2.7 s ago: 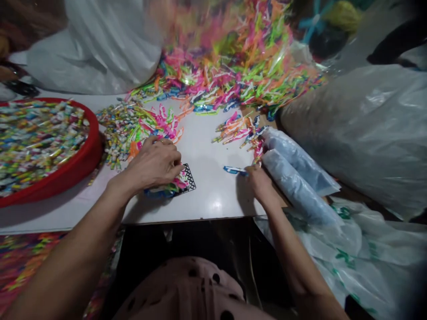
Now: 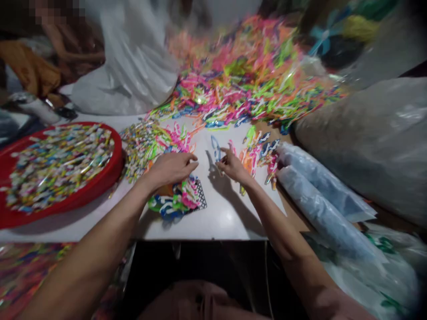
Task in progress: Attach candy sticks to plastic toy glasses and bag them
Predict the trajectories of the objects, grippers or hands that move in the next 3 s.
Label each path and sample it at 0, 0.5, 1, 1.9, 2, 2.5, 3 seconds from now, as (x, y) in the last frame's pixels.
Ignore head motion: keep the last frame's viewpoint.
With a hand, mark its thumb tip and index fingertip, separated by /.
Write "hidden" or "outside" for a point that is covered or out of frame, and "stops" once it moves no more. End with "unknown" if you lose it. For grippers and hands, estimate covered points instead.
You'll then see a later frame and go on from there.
blue toy glasses with candy stick: (216, 151) (217, 168) (204, 180) hidden hidden hidden hidden
pink toy glasses with candy stick: (233, 149) (233, 149) (233, 149) (213, 160) (215, 162) (229, 182) (192, 186)
right hand: (216, 164)/(218, 151) (208, 185)/(207, 182) (199, 189)/(196, 186) (224, 169)/(224, 168) (223, 170)/(225, 169) (206, 191)/(202, 193) (198, 191)/(198, 190)

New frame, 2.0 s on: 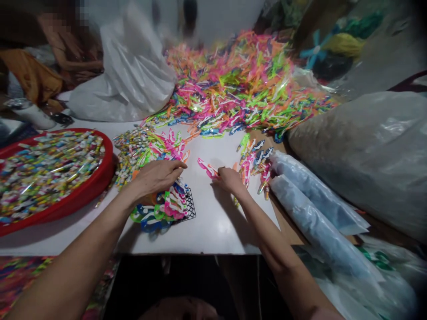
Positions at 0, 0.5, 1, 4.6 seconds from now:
pink toy glasses with candy stick: (208, 170) (221, 191) (183, 194) hidden
orange toy glasses with candy stick: hidden (212, 178) (212, 178) (219, 169)
left hand: (182, 169)/(184, 167) (180, 170)/(184, 167) (189, 171)/(184, 169) (182, 180)/(186, 175)
right hand: (215, 178)/(217, 176) (197, 200)/(193, 201) (189, 200)/(189, 198) (210, 193)/(210, 184)

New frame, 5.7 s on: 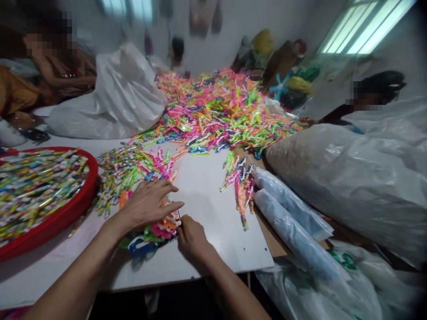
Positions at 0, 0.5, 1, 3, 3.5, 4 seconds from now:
black grid rack of colorful toy glasses: (152, 233) (167, 224) (150, 238) hidden hidden (148, 222)
pink toy glasses with candy stick: (231, 179) (219, 188) (203, 199) hidden hidden hidden
left hand: (182, 203)/(177, 193) (175, 193)/(176, 190) (172, 193)/(175, 188) unknown
right hand: (184, 231)/(181, 226) (214, 209)/(211, 209) (199, 224)/(199, 212) unknown

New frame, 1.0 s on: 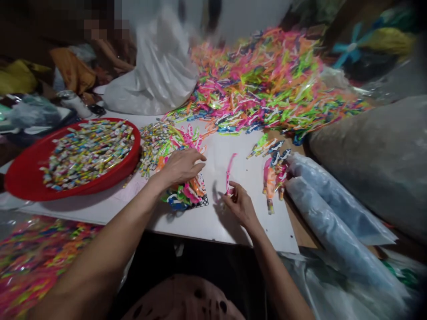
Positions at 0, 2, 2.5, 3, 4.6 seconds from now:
black grid rack of colorful toy glasses: (183, 193) hidden hidden (183, 178) (183, 178)

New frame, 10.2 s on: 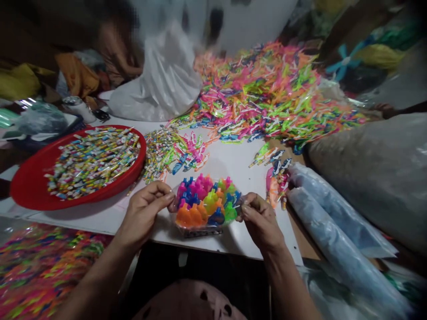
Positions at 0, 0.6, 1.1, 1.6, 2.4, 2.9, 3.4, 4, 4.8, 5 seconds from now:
black grid rack of colorful toy glasses: (206, 204) (217, 191) (219, 197) (219, 195) hidden hidden (215, 196) (212, 193) (216, 201) (212, 203)
clear plastic bag: (206, 212) (221, 180) (227, 193) (228, 193) hidden hidden (223, 195) (213, 192) (217, 198) (213, 200)
small paper label: hidden hidden hidden (147, 195) hidden hidden (257, 237) (235, 206) (220, 183) (213, 189)
left hand: (175, 193)/(171, 196) (184, 155)/(181, 158) (149, 188)/(150, 184) (140, 194)/(145, 196) unknown
right hand: (241, 205)/(242, 204) (264, 185)/(268, 184) (254, 202)/(259, 199) (226, 249)/(229, 250) unknown

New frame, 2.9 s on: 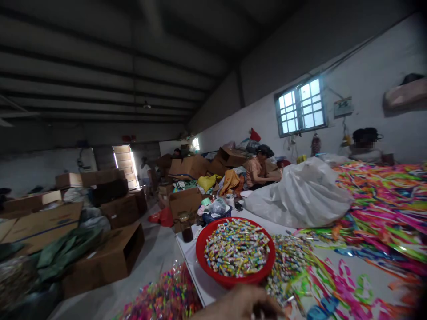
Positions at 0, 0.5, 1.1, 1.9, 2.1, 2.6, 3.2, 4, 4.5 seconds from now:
left hand: outside/(300, 310) outside outside outside outside outside outside outside outside/(180, 307)

